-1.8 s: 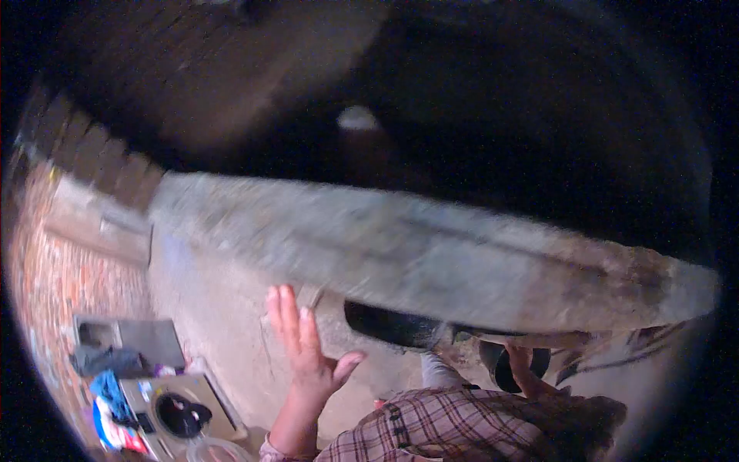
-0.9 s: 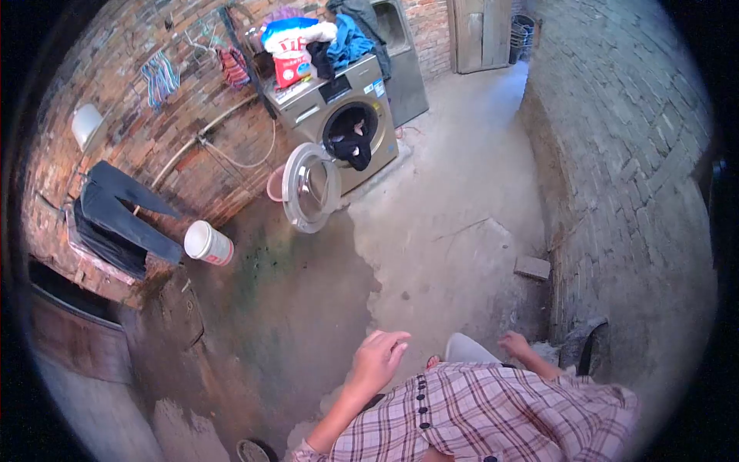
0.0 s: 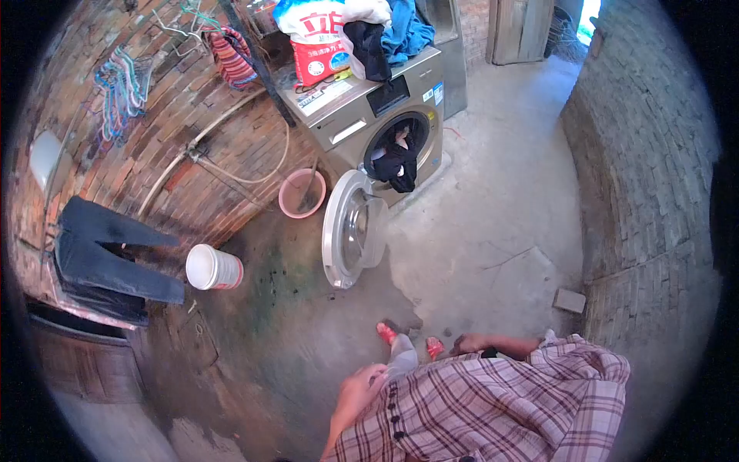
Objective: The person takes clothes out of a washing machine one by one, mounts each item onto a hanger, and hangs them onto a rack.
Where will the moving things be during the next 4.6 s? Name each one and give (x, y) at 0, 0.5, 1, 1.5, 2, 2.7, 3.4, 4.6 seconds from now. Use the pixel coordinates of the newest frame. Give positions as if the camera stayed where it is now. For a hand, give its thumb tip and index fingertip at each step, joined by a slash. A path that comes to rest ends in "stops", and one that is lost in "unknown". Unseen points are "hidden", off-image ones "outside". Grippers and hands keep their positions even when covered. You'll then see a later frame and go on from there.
black pants: (396, 167) (396, 167) (390, 168) (405, 166) (403, 161) (326, 213) (158, 305) (95, 230)
left hand: (384, 377)/(382, 368) (350, 285)/(350, 279) (369, 232)/(367, 233) (380, 207)/(377, 212) (386, 154)/(403, 162) (269, 186)/(278, 169) (132, 382)/(141, 371) (79, 219)/(72, 210)
right hand: (457, 361)/(455, 356) (420, 253)/(423, 247) (391, 159)/(395, 148) (412, 166)/(416, 168) (404, 166)/(395, 161) (382, 217)/(379, 220) (158, 210)/(164, 207) (73, 202)/(80, 205)

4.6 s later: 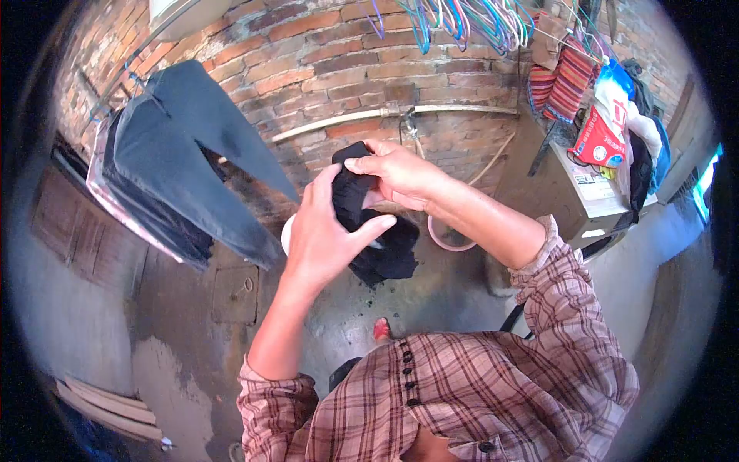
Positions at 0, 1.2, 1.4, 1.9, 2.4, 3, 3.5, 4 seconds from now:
black pants: (372, 225) (308, 185) (323, 181) (330, 164) (307, 181) (277, 182) (284, 186) (281, 194)
left hand: (375, 213)/(336, 171) (263, 131)/(268, 120) (262, 168)/(267, 168) (261, 150)/(270, 147) (278, 123)/(285, 116) (257, 130)/(262, 119) (260, 132)/(264, 121) (262, 142)/(265, 129)
right hand: (347, 159)/(339, 158) (355, 175)/(358, 178) (390, 112)/(389, 110) (415, 89)/(414, 89) (407, 61)/(418, 68) (417, 1)/(420, 0) outside outside

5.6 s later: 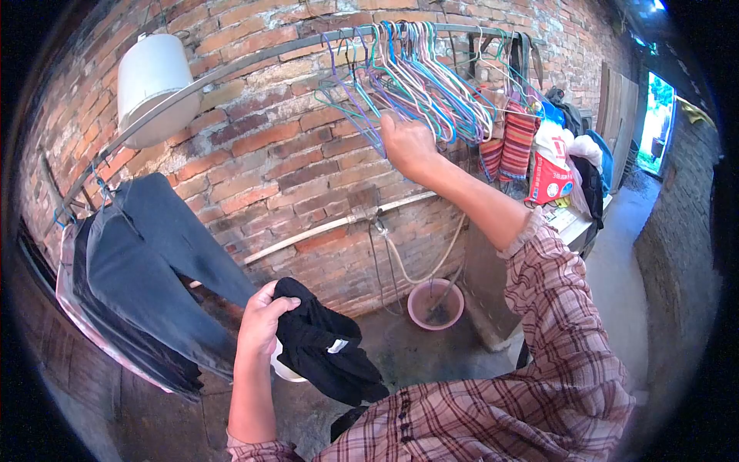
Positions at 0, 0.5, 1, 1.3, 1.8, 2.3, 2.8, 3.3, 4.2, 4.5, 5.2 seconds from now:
black pants: (323, 344) (323, 343) (318, 336) (313, 334) (292, 336) (300, 336) (324, 336) (327, 327) (351, 325) (330, 320) (298, 320)
blue wire hanger: (375, 129) (376, 184) (394, 283) (414, 268) (404, 295) (298, 262) (322, 279) (345, 272) (337, 248) (293, 246) (265, 253)
left hand: (296, 304)/(296, 291) (300, 306)/(300, 293) (284, 293)/(286, 281) (276, 289)/(280, 273) (262, 293)/(267, 274) (264, 292)/(267, 267) (223, 287)/(223, 278) (227, 271)/(224, 264) (276, 286)/(264, 286) (240, 293)/(230, 297) (212, 299)/(207, 298)
right hand: (388, 134)/(390, 129) (407, 196)/(401, 173) (423, 302)/(425, 291) (423, 302)/(423, 300) (430, 295)/(425, 294) (395, 302)/(372, 296) (361, 282)/(354, 282) (347, 279)/(346, 282) (357, 235)/(347, 231) (391, 254)/(393, 250) (364, 275)/(348, 249)

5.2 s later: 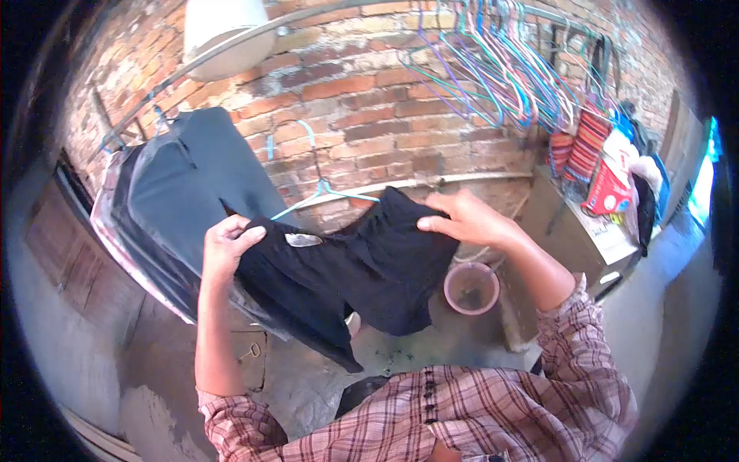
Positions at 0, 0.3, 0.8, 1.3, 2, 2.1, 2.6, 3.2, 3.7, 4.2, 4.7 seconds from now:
black pants: (346, 268) (358, 266) (313, 186) (322, 201) (296, 193) stops
blue wire hanger: (324, 196) (288, 177) (272, 51) (278, 74) (298, 96) stops
left hand: (261, 232)/(255, 231) (239, 213)/(234, 210) (257, 210)/(248, 198) (304, 233)/(324, 227) (599, 339)/(612, 360) (660, 350)/(666, 378) unknown
right hand: (426, 235)/(414, 206) (382, 210)/(363, 205) (276, 79)/(271, 88) (261, 112)/(274, 122) (481, 367)/(483, 370) (504, 375)/(504, 376) (559, 416)/(557, 418) (569, 416)/(565, 421) (594, 367)/(591, 369) (585, 321)/(582, 319) (578, 314)/(578, 316)

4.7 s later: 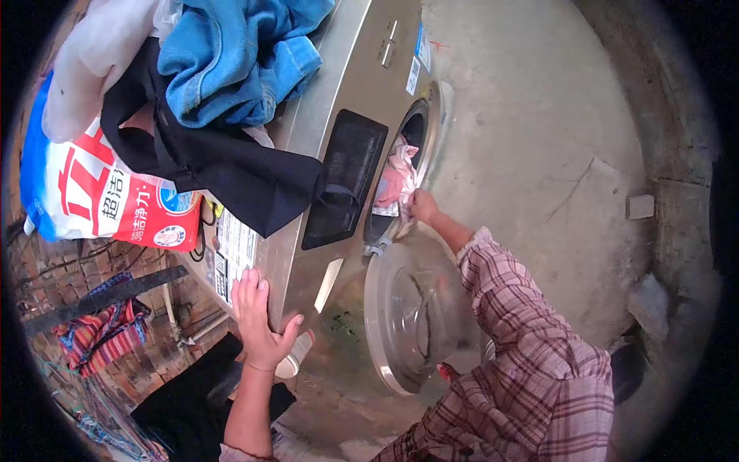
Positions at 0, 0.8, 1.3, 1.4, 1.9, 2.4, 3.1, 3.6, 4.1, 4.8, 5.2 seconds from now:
pink floral pants: (397, 179) (444, 443) outside outside outside outside outside outside outside outside outside
navy patterned garment: hidden hidden (393, 285) (393, 285) (393, 285) (393, 285) (393, 285) (393, 285) (394, 313) (417, 273) (394, 326)
left hand: (297, 315)/(265, 280) (341, 341)/(334, 328) (382, 408)/(380, 384) (363, 418)/(357, 403) outside outside outside outside outside outside outside
right hand: (407, 207)/(412, 201) (460, 429)/(449, 425) outside outside outside (379, 428)/(370, 418) (430, 390)/(432, 380) outside (391, 349)/(396, 323) (438, 267)/(433, 264) (346, 344)/(361, 319)

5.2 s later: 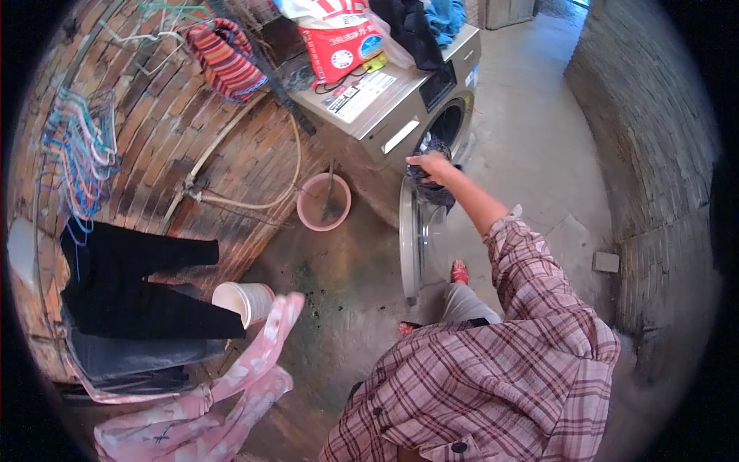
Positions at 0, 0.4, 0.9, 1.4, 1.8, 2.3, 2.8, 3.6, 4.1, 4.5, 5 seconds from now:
pink floral pants: (208, 410) (208, 426) (190, 403) (196, 381) (180, 416) (196, 386) (135, 378) (140, 310) (121, 310) (129, 313) (130, 311)
navy patterned garment: (432, 176) (421, 178) (416, 181) (416, 181) (416, 181) (416, 181) (416, 181) (416, 181) (416, 181) (416, 181) hidden
left hand: (122, 400)/(124, 387) (118, 420)/(117, 412) (137, 406)/(127, 398) (160, 392)/(156, 379) (150, 411)/(144, 408) (155, 407)/(149, 398) (110, 387)/(106, 363) (192, 350)/(180, 328) (130, 301)/(132, 298) (96, 317)/(97, 310) (94, 321)/(96, 313)
right hand: (407, 160)/(414, 161) (385, 227)/(386, 219) (349, 262)/(349, 251) (247, 362)/(248, 345) (239, 354)/(221, 337) (190, 286)/(188, 289) (218, 293)/(213, 277) (87, 263)/(86, 266) (71, 303)/(71, 299) (116, 245)/(108, 247) (118, 244)/(124, 239)

